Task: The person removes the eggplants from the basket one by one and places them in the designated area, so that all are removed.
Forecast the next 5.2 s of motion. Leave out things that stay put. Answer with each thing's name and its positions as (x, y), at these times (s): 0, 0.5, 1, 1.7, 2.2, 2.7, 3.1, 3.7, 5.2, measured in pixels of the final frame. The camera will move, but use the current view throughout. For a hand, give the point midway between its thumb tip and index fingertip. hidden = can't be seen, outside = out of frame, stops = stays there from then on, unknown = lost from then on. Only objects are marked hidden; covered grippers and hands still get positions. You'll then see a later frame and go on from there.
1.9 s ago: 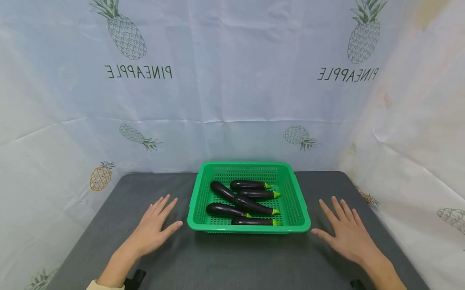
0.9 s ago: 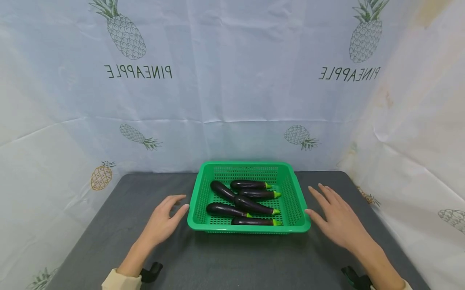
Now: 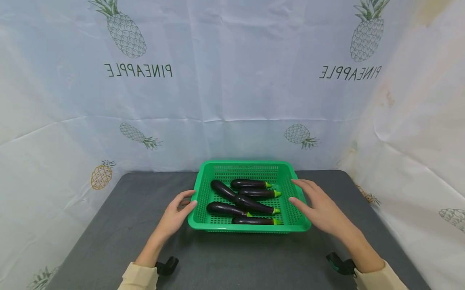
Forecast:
dark purple eggplant: (256, 206) (256, 206) (256, 206) (256, 206) (256, 206) (250, 203) (251, 203) (250, 201) (277, 192)
right hand: (292, 192) (278, 190) (265, 189) (251, 195) (244, 199) (241, 202) (243, 204) (243, 200) (274, 192)

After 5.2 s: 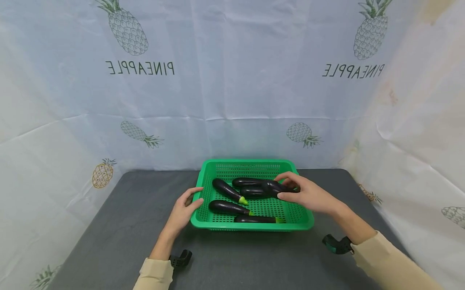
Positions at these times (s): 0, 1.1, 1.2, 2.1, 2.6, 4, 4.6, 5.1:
dark purple eggplant: (283, 190) (311, 183) (313, 183) (319, 188) (320, 194) (320, 200) stops
right hand: (277, 190) (308, 180) (310, 180) (314, 188) (311, 196) (315, 181) (300, 178) (283, 183)

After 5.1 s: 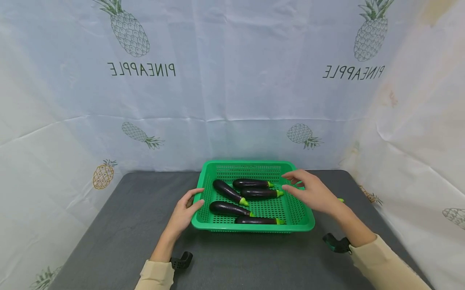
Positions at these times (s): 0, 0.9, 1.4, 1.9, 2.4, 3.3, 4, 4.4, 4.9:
dark purple eggplant: (259, 221) (259, 221) (259, 221) (259, 221) (255, 218) (256, 212) (260, 206) (268, 201) (284, 200)
right hand: (284, 184) (256, 201) (249, 210) (245, 215) (249, 217) (249, 215) (253, 209) (260, 204) (276, 203)

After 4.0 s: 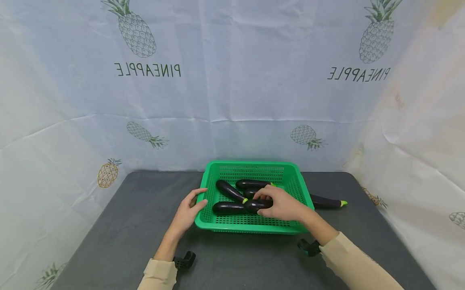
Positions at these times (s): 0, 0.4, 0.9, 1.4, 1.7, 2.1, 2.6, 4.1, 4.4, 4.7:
dark purple eggplant: (264, 206) (272, 202) (288, 201) (307, 202) (317, 201) (328, 201) (336, 204) (328, 214) (329, 214) (327, 210)
right hand: (256, 209) (264, 205) (280, 204) (299, 205) (309, 204) (323, 203) (331, 204) (317, 219) (317, 217) (320, 209)

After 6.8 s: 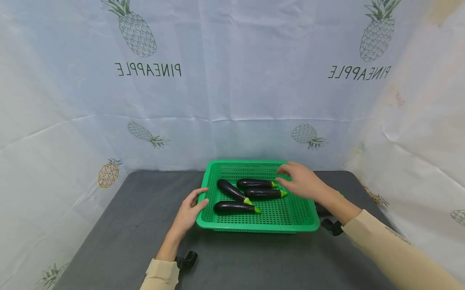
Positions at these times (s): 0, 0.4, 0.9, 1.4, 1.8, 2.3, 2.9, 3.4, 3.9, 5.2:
dark purple eggplant: (264, 193) (264, 193) (264, 193) (264, 193) (258, 192) (258, 192) (261, 184) (263, 184) (275, 180) (323, 180)
right hand: (278, 180) (265, 177) (255, 182) (253, 189) (252, 194) (252, 193) (252, 187) (254, 187) (268, 184) (319, 182)

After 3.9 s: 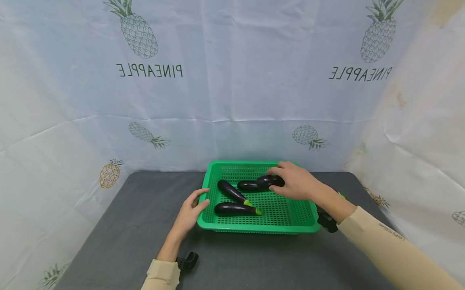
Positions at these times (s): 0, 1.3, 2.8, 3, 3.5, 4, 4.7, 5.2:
dark purple eggplant: (276, 181) (324, 181) (325, 193) (324, 194) stops
right hand: (269, 185) (320, 183) (316, 196) (316, 197) (316, 197) (319, 187) (316, 183) (309, 193)

